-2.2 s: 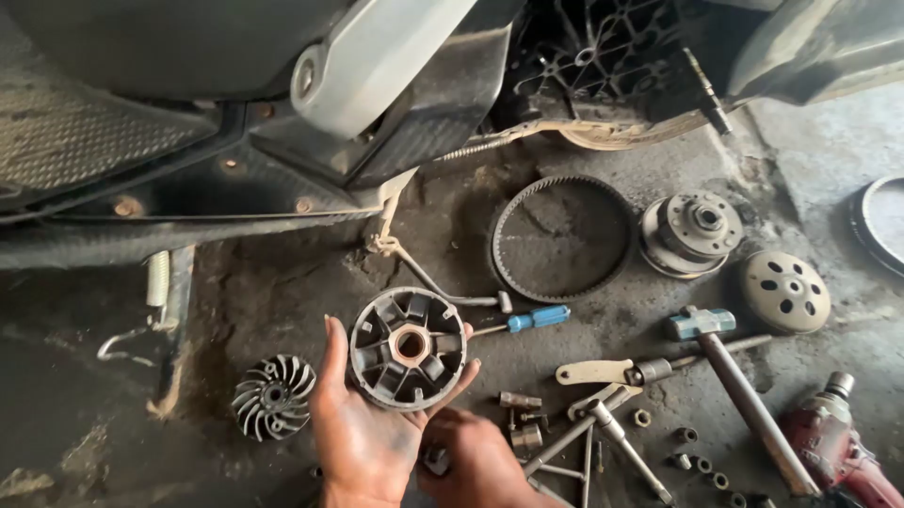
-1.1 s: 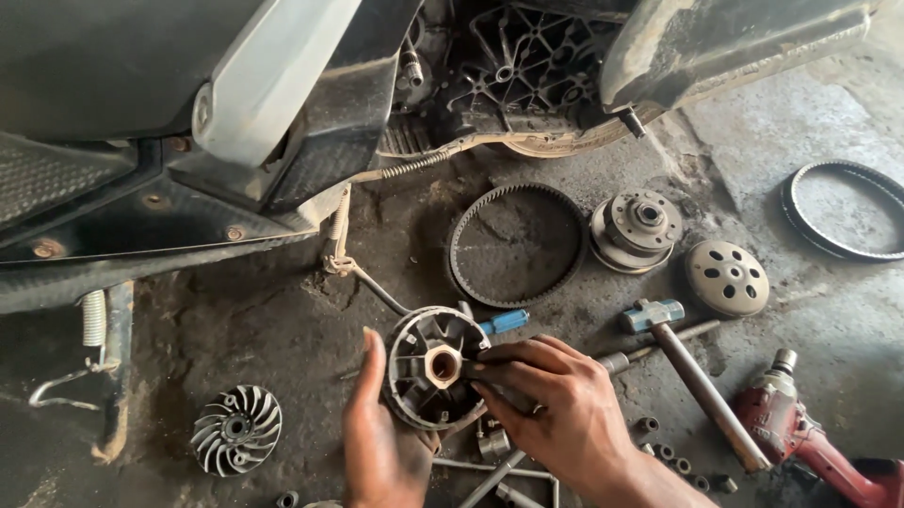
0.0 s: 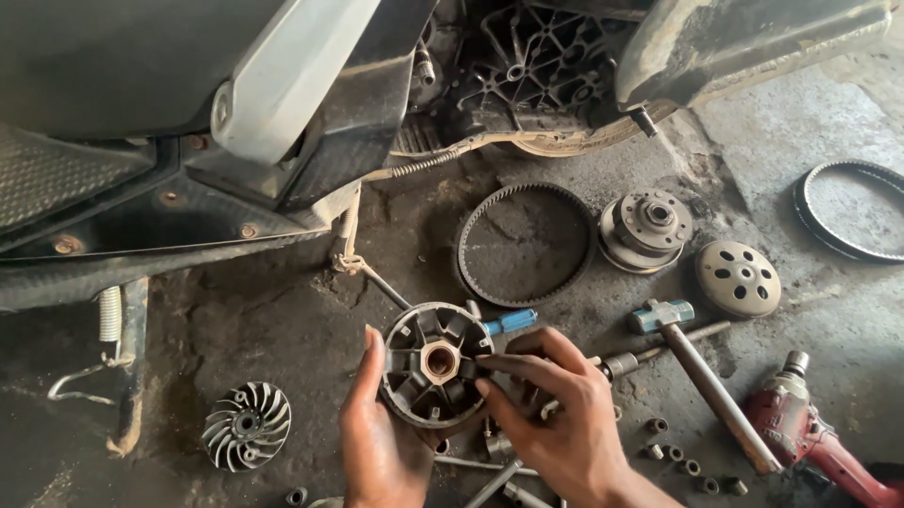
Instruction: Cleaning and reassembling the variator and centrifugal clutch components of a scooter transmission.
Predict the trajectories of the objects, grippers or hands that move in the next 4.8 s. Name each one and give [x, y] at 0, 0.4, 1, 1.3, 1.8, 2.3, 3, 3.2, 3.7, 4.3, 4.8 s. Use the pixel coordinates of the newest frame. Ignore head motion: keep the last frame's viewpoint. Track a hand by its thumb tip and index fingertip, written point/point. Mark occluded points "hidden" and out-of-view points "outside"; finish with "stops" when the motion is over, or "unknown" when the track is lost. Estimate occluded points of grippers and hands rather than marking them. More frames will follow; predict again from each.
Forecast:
variator pulley housing with bronze hub: [435, 364] [437, 366] [448, 370] [442, 372] [447, 370] [404, 359] [387, 367] [409, 365] [432, 362] [417, 383] [423, 385]
black roller weight: [470, 367] [470, 372] [479, 377] [474, 378] [461, 400] [424, 385] [406, 394] [421, 396] hidden hidden hidden
black roller weight: hidden hidden hidden hidden hidden hidden hidden [501, 362] [503, 342] [471, 381] [460, 395]
left hand: [363, 334]/[418, 324] [370, 329]/[425, 329] [390, 331]/[436, 336] [380, 331]/[431, 331] [386, 341]/[436, 335] [333, 328]/[405, 318] [298, 337]/[386, 317] [328, 348]/[398, 336] [351, 351]/[412, 343] [295, 344]/[414, 296] [304, 349]/[422, 296]
right hand: [487, 391]/[484, 356] [485, 393]/[482, 359] [485, 399]/[481, 364] [487, 401]/[481, 362] [470, 416]/[470, 388] [506, 373]/[502, 376] [444, 485]/[426, 461] [506, 386]/[496, 360] [514, 352]/[509, 329] [487, 399]/[486, 372] [477, 421]/[472, 388]

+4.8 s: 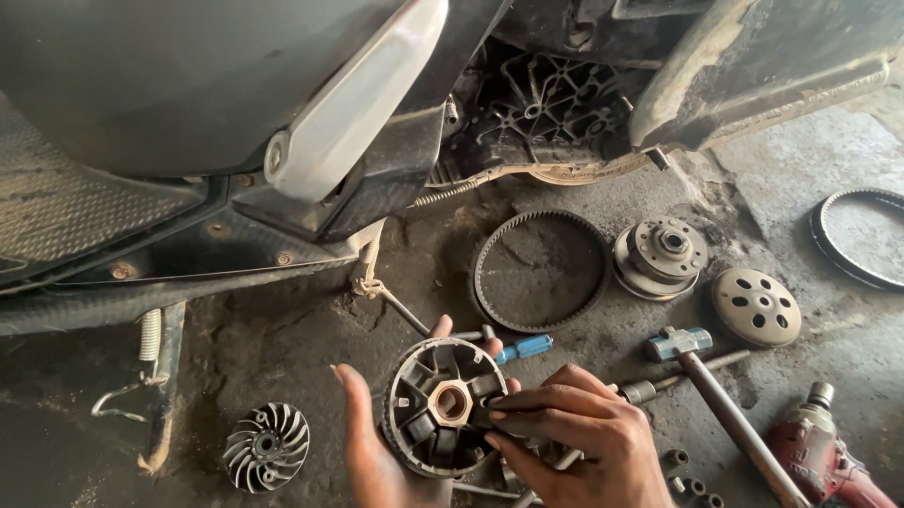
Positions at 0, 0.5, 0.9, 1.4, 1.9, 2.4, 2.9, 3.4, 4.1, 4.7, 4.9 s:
variator pulley housing with bronze hub: [446, 406] [435, 404] [388, 391] [413, 396] [445, 408] [453, 410] [459, 411] [448, 406] [417, 392] [459, 419] [456, 419]
black roller weight: [483, 418] [476, 412] [423, 397] [448, 403] hidden hidden hidden hidden hidden hidden hidden
black roller weight: hidden hidden hidden hidden [529, 360] [496, 403] [496, 409] [485, 405] [451, 396] hidden hidden
left hand: [334, 368]/[445, 318] [324, 358]/[434, 321] [324, 372]/[397, 311] [355, 372]/[417, 320] [382, 381]/[449, 335] [385, 359]/[455, 342] [389, 365]/[459, 361] [371, 373]/[434, 365] [341, 363]/[423, 321] [354, 351]/[496, 353] [347, 368]/[489, 366]
right hand: [499, 444]/[495, 411] [489, 446]/[479, 414] [479, 460]/[471, 449] [472, 487]/[462, 464] [550, 373]/[536, 346] [518, 426]/[508, 388] [514, 435]/[499, 409] [518, 415]/[513, 390] [488, 471]/[483, 455] [526, 416]/[509, 377] [524, 439]/[508, 407]

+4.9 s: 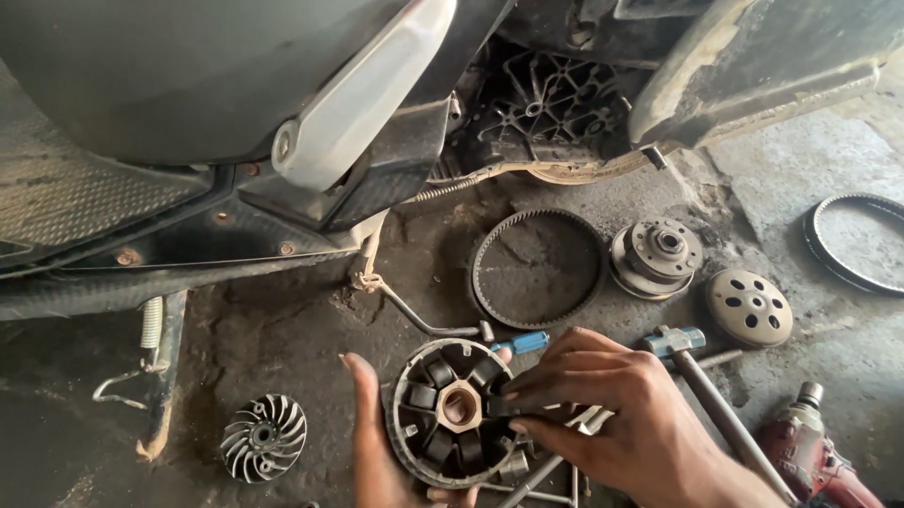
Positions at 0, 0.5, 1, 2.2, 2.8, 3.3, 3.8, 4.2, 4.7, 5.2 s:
variator pulley housing with bronze hub: [455, 411] [463, 415] [452, 418] [326, 409] [507, 429] [510, 429] [512, 429] [498, 416] [509, 412] [515, 411]
black roller weight: [499, 405] [503, 412] [490, 415] [365, 396] hidden hidden hidden hidden hidden hidden
black roller weight: hidden hidden hidden hidden [567, 389] [547, 407] [544, 412] hidden hidden hidden
left hand: [345, 359]/[488, 358] [363, 357]/[482, 365] [343, 356]/[470, 348] [228, 381]/[335, 342] [453, 360]/[535, 367] unknown
right hand: [524, 431]/[508, 399] [527, 440]/[514, 413] [518, 432]/[498, 406] [346, 499]/[330, 478] [588, 408]/[571, 369] [575, 438]/[555, 416] [601, 423]/[575, 394] [671, 403]/[661, 390] outside/[672, 507] outside

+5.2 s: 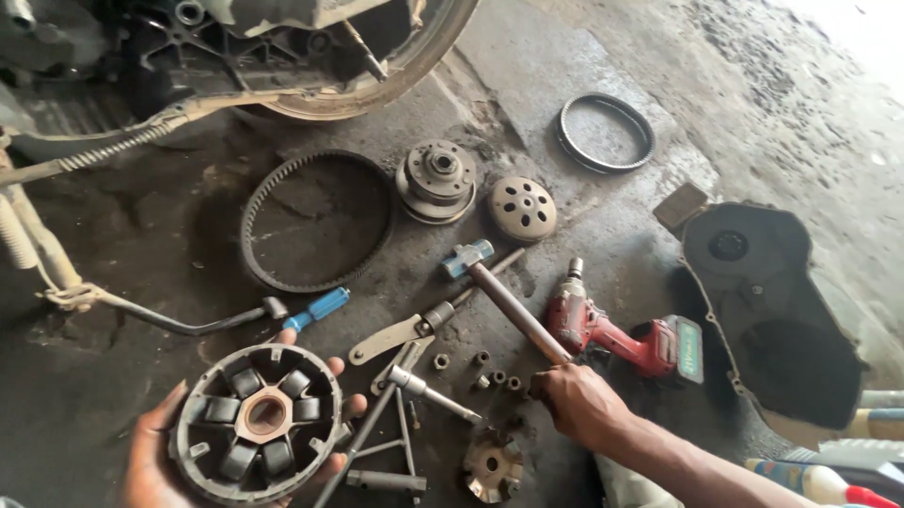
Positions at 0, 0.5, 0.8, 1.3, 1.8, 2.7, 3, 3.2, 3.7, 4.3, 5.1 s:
variator pulley housing with bronze hub: [260, 421] [292, 417] [312, 417] [360, 413] [342, 411] [372, 421] [370, 422] [369, 423] [370, 427] [369, 435] [361, 424]
metal variator ramp plate: [493, 464] [493, 464] [501, 465] [430, 402] [375, 409] [421, 439] [427, 450] [426, 449] [421, 453] [424, 459] [406, 437]
left hand: [183, 378]/[285, 331] [218, 378]/[315, 337] [235, 376]/[336, 358] [321, 388]/[362, 383] [362, 406]/[363, 383] [404, 425]/[397, 395] [409, 430]/[405, 397] [408, 430]/[408, 397] [407, 441]/[415, 410] [409, 441]/[396, 419] [398, 432]/[393, 409]
right hand: [557, 411]/[546, 400] [525, 434]/[520, 421] [512, 458]/[525, 436] [452, 397]/[462, 376] [444, 346]/[448, 335] [411, 437]/[356, 409] [407, 444]/[365, 414] [396, 437]/[372, 409] [384, 438]/[363, 407] [381, 445]/[360, 429] [402, 435]/[374, 403]

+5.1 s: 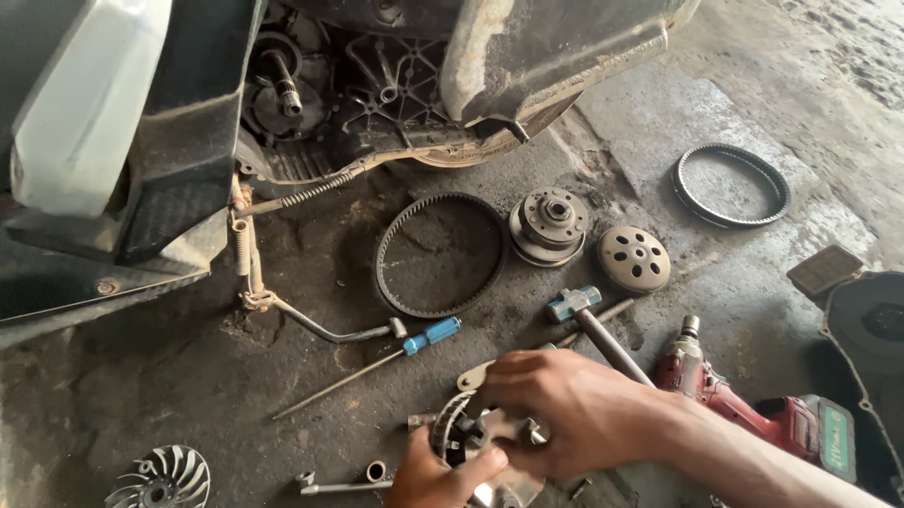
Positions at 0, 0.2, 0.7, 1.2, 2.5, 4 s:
variator pulley housing with bronze hub: [462, 439] [452, 424] [431, 424] [432, 423] [435, 415] [435, 399]
metal variator ramp plate: [506, 456] [489, 443] [466, 432] [468, 431] [472, 427] [473, 448]
black plastic slide piece: hidden [530, 359] [489, 402] [490, 402] [483, 393] hidden
left hand: [496, 452]/[491, 431] [483, 447]/[479, 430] [453, 426]/[452, 393] [453, 430]/[456, 399] [464, 419]/[465, 389] [461, 414]/[453, 392]
right hand: [506, 447]/[483, 414] [544, 377]/[529, 361] [513, 400]/[502, 380] [520, 401]/[508, 381] [503, 412]/[492, 391] [512, 428]/[472, 414]

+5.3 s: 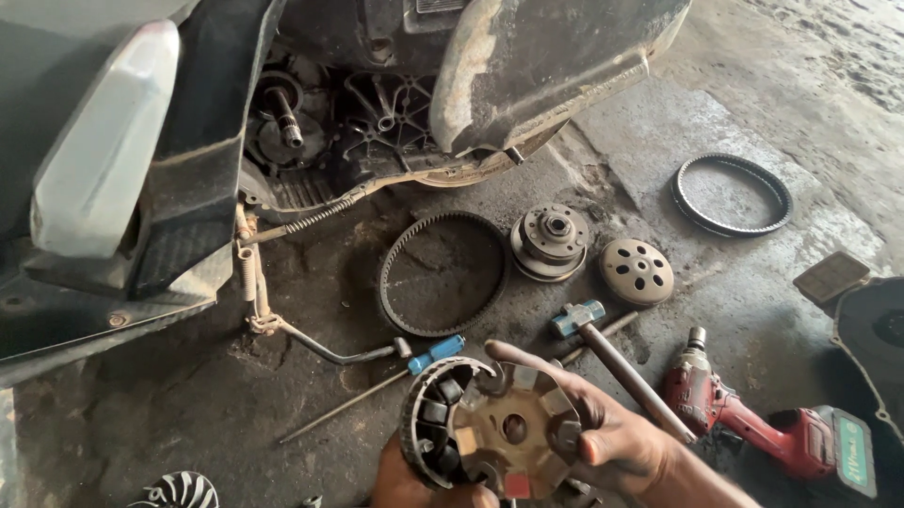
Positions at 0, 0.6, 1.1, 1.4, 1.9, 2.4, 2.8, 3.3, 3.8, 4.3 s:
variator pulley housing with bronze hub: [446, 419] [462, 427] [453, 432] [426, 435] [386, 426] [396, 420] stops
metal variator ramp plate: [514, 429] [512, 410] [524, 367] [540, 353] [511, 385] [511, 388] [518, 386] [515, 375] [512, 380] [511, 367]
black plastic slide piece: hidden hidden hidden hidden hidden hidden [417, 402] [471, 396] [469, 400] [464, 385]
left hand: [488, 477]/[468, 394] [383, 413]/[464, 385] [397, 400]/[461, 387] [426, 391]/[427, 396] [359, 404]/[363, 413] [401, 415]/[376, 396] [432, 400]/[418, 392] [465, 402]/[467, 401] [474, 402]/[464, 382] [444, 388]/[453, 393]
right hand: [590, 443]/[493, 351] [536, 490]/[485, 347] [544, 450]/[504, 321] [579, 388]/[532, 302] [542, 407]/[505, 337] [550, 409]/[501, 343] [558, 407]/[508, 340] [555, 417]/[516, 321] [550, 425]/[510, 324] [545, 416]/[516, 313]

